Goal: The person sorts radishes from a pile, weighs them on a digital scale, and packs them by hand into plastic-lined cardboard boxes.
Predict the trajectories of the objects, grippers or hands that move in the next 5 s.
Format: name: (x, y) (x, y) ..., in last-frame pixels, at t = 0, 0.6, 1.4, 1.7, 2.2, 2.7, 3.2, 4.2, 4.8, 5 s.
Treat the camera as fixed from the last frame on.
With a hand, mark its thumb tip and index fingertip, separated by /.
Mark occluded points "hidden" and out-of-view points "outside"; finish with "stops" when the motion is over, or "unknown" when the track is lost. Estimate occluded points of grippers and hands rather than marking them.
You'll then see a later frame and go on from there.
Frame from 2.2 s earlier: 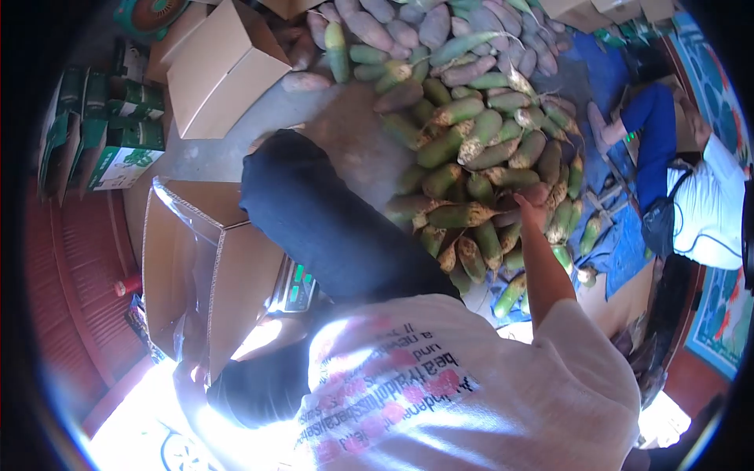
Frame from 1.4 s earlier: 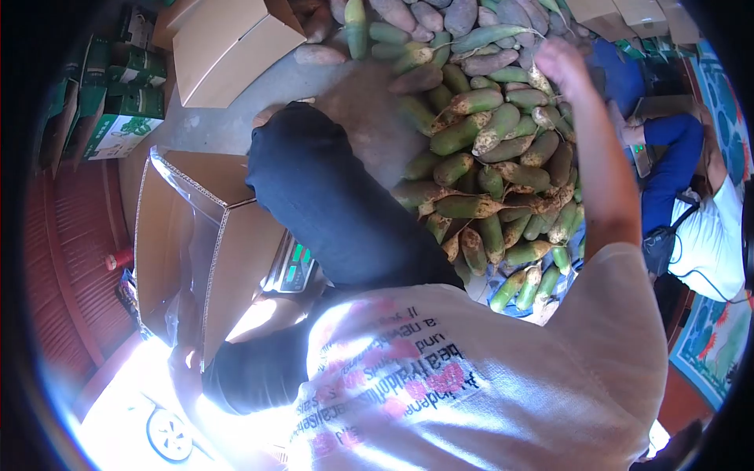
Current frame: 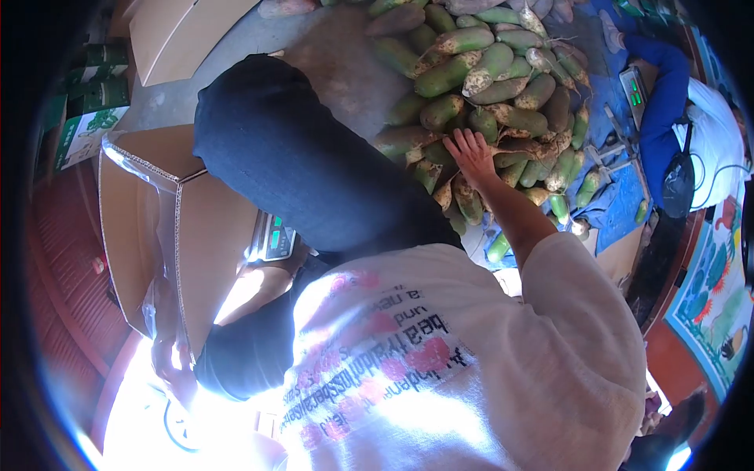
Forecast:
plump green radish: (452, 152) (454, 151) (506, 123) (504, 124) (467, 74) (472, 13) (71, 291) hidden hidden hidden
clear plastic box liner: (163, 265) (157, 272) (158, 257) (158, 257) (158, 257) (158, 257) (181, 268) (178, 288) (188, 280) (187, 280)
left hand: (174, 342)/(169, 336) (164, 339)/(159, 331) (307, 195)/(334, 134) (473, 53)/(441, 42) (448, 38)/(430, 55) (195, 21)/outside (190, 318)/(187, 309) (175, 340)/(181, 339) (181, 337)/(186, 334) (176, 337)/(180, 332)
right hand: (463, 157)/(446, 138) (463, 155)/(453, 137) (518, 142)/(500, 109) (520, 151)/(487, 106) (480, 115)/(475, 50) (488, 42)/outside (71, 285)/(54, 275) (225, 262)/(217, 254) (212, 252)/(201, 238) (221, 252)/(203, 235)

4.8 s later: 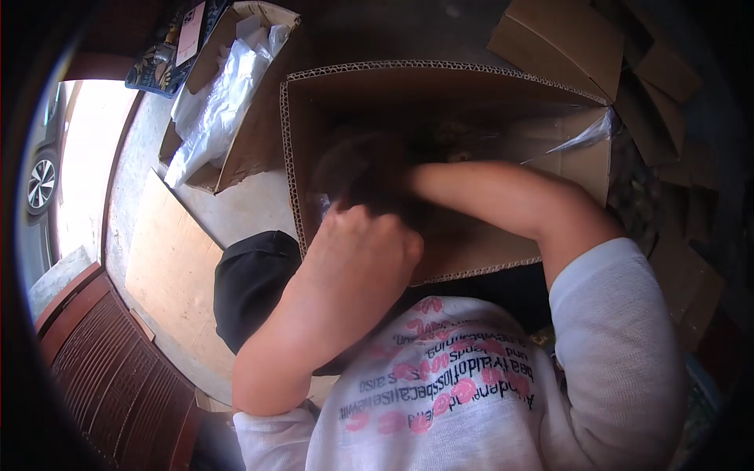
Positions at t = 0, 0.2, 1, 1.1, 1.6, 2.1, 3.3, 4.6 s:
green radish with pale root end: hidden hidden hidden hidden (567, 278) (564, 280) (654, 307) (391, 137)
clear plastic box liner: (377, 177) (374, 174) (414, 159) (419, 154) (402, 140) (423, 158) (423, 158) (417, 164)
left hand: (383, 254)/(386, 257) (379, 247)/(386, 246) (370, 229)/(372, 224) (380, 233)/(383, 224) (358, 259)/(359, 246) (570, 213)/(593, 203) (684, 299)/(680, 287) (365, 153)/(385, 96)
right hand: (352, 159)/(355, 133) (361, 174)/(362, 136) (708, 240)/(713, 203) (671, 262)/(673, 243) (571, 276)/(570, 290) (570, 273)/(564, 279) (636, 331)/(657, 297) (415, 148)/(404, 114)

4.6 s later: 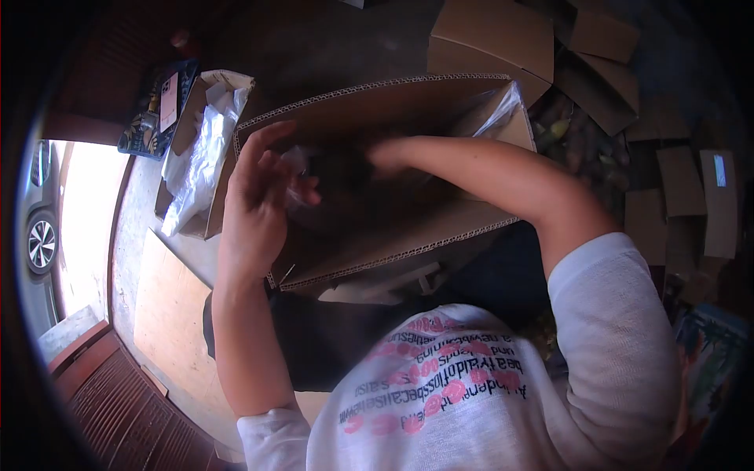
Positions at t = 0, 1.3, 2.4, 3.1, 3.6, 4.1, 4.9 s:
long green radish: hidden (537, 256) (617, 263) (623, 272) (615, 270) (616, 239) (376, 176)
clear plastic box liner: (359, 183) (406, 183) (406, 183) (406, 183) (406, 183) (406, 183) (347, 192)
left hand: (287, 168)/(293, 127) (282, 170)/(251, 137) (635, 259)/(618, 238) (648, 268)/(645, 248) (649, 252)/(637, 251) outside (349, 249)/(356, 248)
right hand: (367, 174)/(352, 147) (548, 247)/(546, 235) (658, 307)/(657, 297) (612, 289)/(630, 265) (610, 283)/(628, 260) (611, 263)/(629, 242) (395, 186)/(381, 159)

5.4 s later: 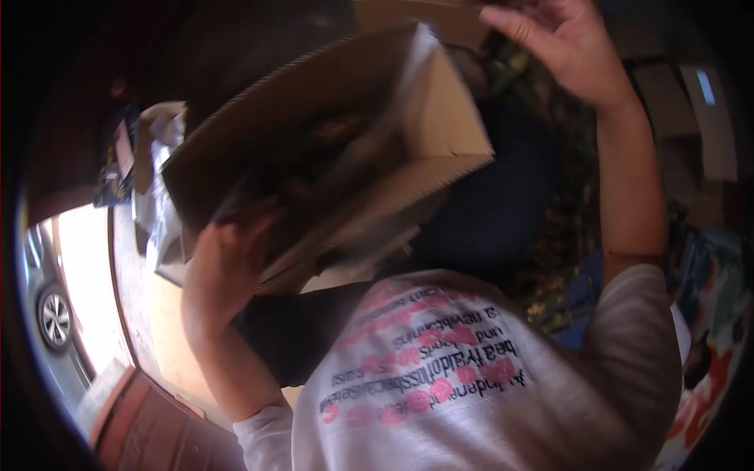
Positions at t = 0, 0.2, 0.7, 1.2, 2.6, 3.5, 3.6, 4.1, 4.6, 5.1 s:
green radish with thin root: hidden hidden (526, 198) (548, 177) (660, 122) (298, 161) (304, 165) (305, 170) hidden hidden
clear plastic box liner: (312, 177) (328, 167) (318, 173) (318, 173) (318, 173) (264, 198) (262, 201) (262, 198) (261, 193) (324, 181)
left hand: (258, 233)/(277, 213) (263, 226)/(281, 200) (254, 199)/(249, 182) (561, 164)/(577, 134) outside (252, 248)/(256, 252) (249, 253)/(254, 258) (243, 249)/(249, 249) (252, 242)/(259, 243) (262, 259)/(262, 254)
right hand: (487, 15)/outside (596, 119)/(598, 103) (539, 209)/(532, 186) (544, 195)/(557, 168) (661, 126)/(661, 114) (327, 172)/(306, 140) (334, 169)/(315, 142) (337, 174)/(301, 142) (319, 223)/(289, 200) (554, 88)/(522, 29)

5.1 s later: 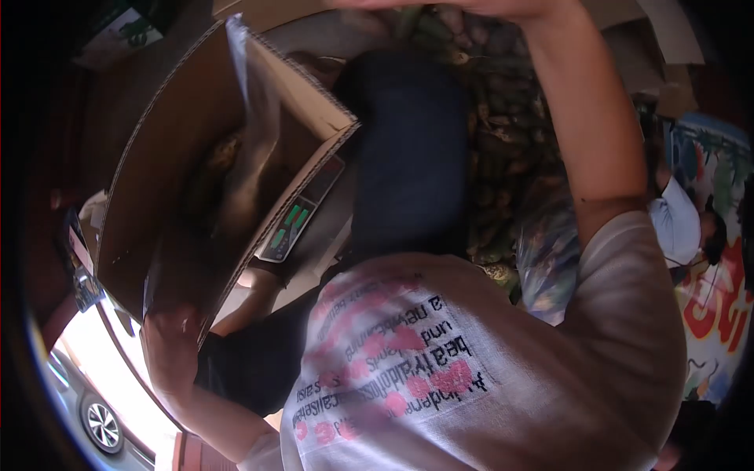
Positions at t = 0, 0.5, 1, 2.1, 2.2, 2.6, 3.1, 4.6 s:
green radish with long taproot: (444, 110) (444, 110) (444, 110) (433, 105) (434, 106) (473, 100) (523, 64) (518, 61)
left hand: (191, 317)/(190, 312) (192, 325)/(193, 315) (192, 320)/(192, 315) (190, 332)/(181, 314) (184, 319)/(173, 297) (259, 71)/(284, 26) (511, 33)/(483, 23) outside
right hand: (335, 4)/outside (479, 168)/(468, 145) (423, 184)/(415, 168) (434, 125)/(447, 103) (433, 126)/(446, 103) (457, 107)/(473, 97) (495, 84)/(520, 59) (502, 79)/(527, 58)

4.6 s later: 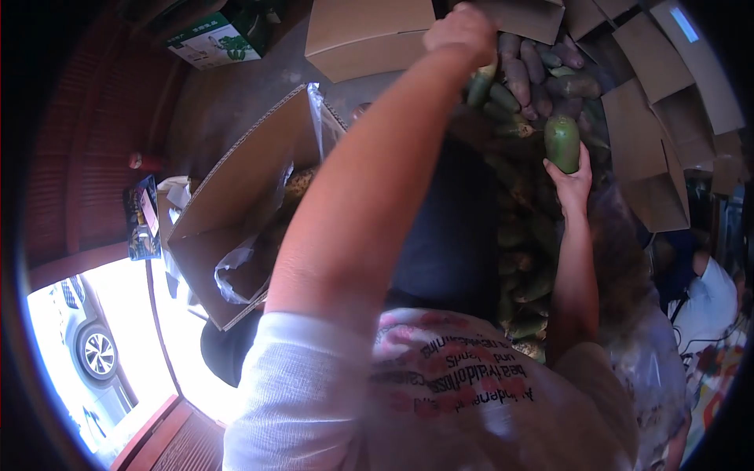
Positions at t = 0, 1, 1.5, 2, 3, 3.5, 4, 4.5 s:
green radish with long taproot: (562, 144) (579, 87) outside (225, 170) (273, 219) hidden hidden hidden
clear plastic box liner: (269, 230) (269, 230) (269, 230) (245, 259) (209, 258) (222, 245) (285, 232) (287, 228)
left hand: (487, 23)/(466, 26) (239, 4)/(237, 14) (154, 205)/(144, 188) (236, 263)/(225, 244) (189, 256)/(184, 231) (197, 257)/(188, 228) stops
right hand: (547, 160)/(573, 139) (596, 99)/(564, 69) outside (244, 202)/(215, 157) (282, 222)/(275, 213) (284, 228)/(288, 221) (522, 67)/(523, 45) (535, 217)/(552, 192)

